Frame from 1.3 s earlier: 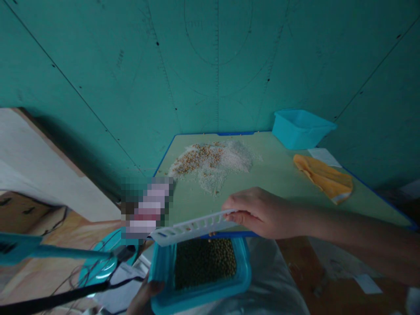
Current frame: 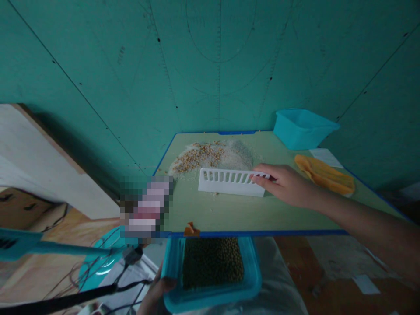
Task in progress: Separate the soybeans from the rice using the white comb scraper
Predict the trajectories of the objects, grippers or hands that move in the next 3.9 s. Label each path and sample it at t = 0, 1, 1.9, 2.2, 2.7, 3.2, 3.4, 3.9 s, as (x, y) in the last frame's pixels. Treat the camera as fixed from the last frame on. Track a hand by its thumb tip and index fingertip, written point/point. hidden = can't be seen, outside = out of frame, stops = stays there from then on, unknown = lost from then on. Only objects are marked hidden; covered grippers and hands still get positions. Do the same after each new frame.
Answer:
white comb scraper: (232, 182) (242, 212) (237, 180) (251, 166) (232, 163) (228, 167) (227, 164) (224, 168)
teal tub holding beans: (212, 268) (220, 269) (219, 269) (218, 267) stops
right hand: (252, 179)/(253, 185) (269, 211)/(269, 220) (251, 173)/(254, 180) (265, 159)/(268, 167) (245, 157)/(246, 163) (243, 159)/(244, 164) (242, 159)/(243, 163) (239, 161)/(240, 166)

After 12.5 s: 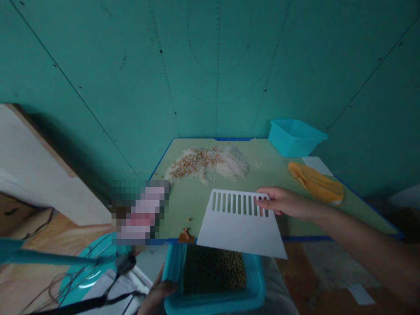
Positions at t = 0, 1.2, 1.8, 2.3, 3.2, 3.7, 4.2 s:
white comb scraper: (241, 222) (229, 211) (244, 223) (235, 149) (212, 147) (255, 144) (244, 148)
left hand: (176, 283)/(180, 253) (171, 291)/(173, 251) (184, 288)/(188, 253) (179, 288)/(181, 254) (173, 290)/(170, 256) unknown
right hand: (253, 203)/(255, 207) (239, 193)/(241, 197) (256, 203)/(258, 207) (252, 142)/(252, 145) (227, 136)/(231, 133) (271, 141)/(275, 142) (264, 145)/(265, 144)

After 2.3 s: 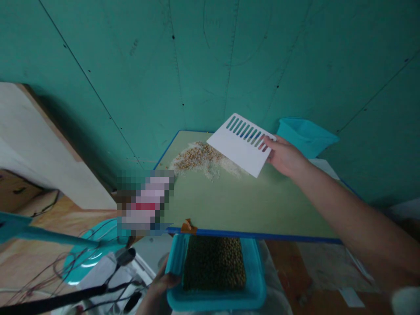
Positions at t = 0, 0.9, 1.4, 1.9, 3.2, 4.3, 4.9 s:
white comb scraper: (242, 144) (219, 141) (262, 142) (251, 144) (235, 158) (236, 160) (229, 157)
pile of soybeans and rice: (203, 157) (209, 162) (212, 156) (212, 156) (202, 158) (203, 158) (214, 166)
left hand: (178, 274)/(181, 243) (172, 276)/(170, 244) unknown
right hand: (261, 138)/(260, 141) (235, 130)/(239, 128) (279, 140)/(283, 141) (272, 142)/(272, 141) (255, 155)/(251, 150) (255, 154)/(253, 149) (252, 155)/(248, 157)

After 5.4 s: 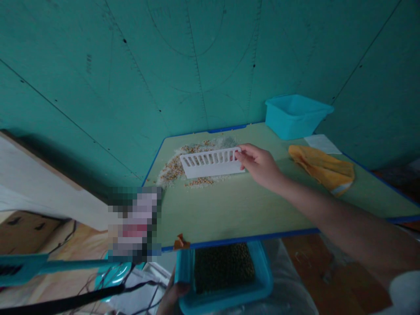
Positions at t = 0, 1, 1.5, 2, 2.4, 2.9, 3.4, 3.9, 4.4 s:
white comb scraper: (213, 163) (211, 172) (211, 173) (212, 177) (214, 184) (253, 165) (276, 199) (266, 222) (261, 202)
pile of soybeans and rice: (194, 154) (193, 164) stops
left hand: (184, 283)/(183, 260) (181, 283)/(181, 265) (185, 283)/(182, 261) (183, 281)/(182, 259) (185, 283)/(186, 258) (190, 281)/(192, 251) (192, 282)/(193, 249) (187, 285)/(188, 249) (185, 286)/(185, 250)
right hand: (235, 155)/(234, 159) (233, 158)/(232, 160) (232, 159)/(233, 161) (231, 160)/(232, 166) (232, 164)/(234, 166) (275, 151)/(275, 146) (298, 187)/(297, 180) (291, 201)/(288, 193) (282, 188)/(281, 181)

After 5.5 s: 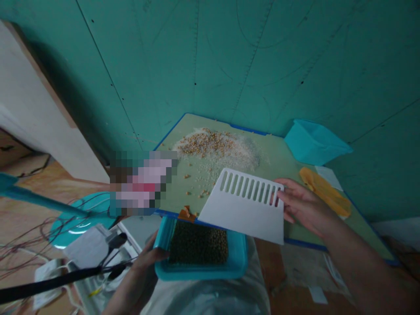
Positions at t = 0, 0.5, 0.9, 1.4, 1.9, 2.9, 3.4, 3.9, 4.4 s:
white comb scraper: (246, 205) (238, 185) (235, 195) (234, 183) (214, 190) (215, 169) (210, 193) (207, 182) (241, 168)
teal tub holding beans: (200, 249) (198, 249) (198, 248) (197, 248) (193, 250) (189, 249) (181, 245) (178, 247) (193, 251)
left hand: (170, 249)/(172, 222) (167, 251)/(170, 224) (168, 250)/(171, 224) (167, 250)/(169, 220) (160, 255)/(163, 222) (156, 256)/(159, 222) (149, 250)/(156, 221) (146, 251)/(151, 221) (158, 256)/(165, 225)
right hand: (275, 192)/(271, 186) (265, 177)/(263, 171) (262, 183)/(259, 177) (262, 174)/(260, 168) (241, 177)/(239, 170) (239, 158)/(236, 151) (238, 179)/(235, 172) (231, 173)/(230, 165) (268, 165)/(267, 158)

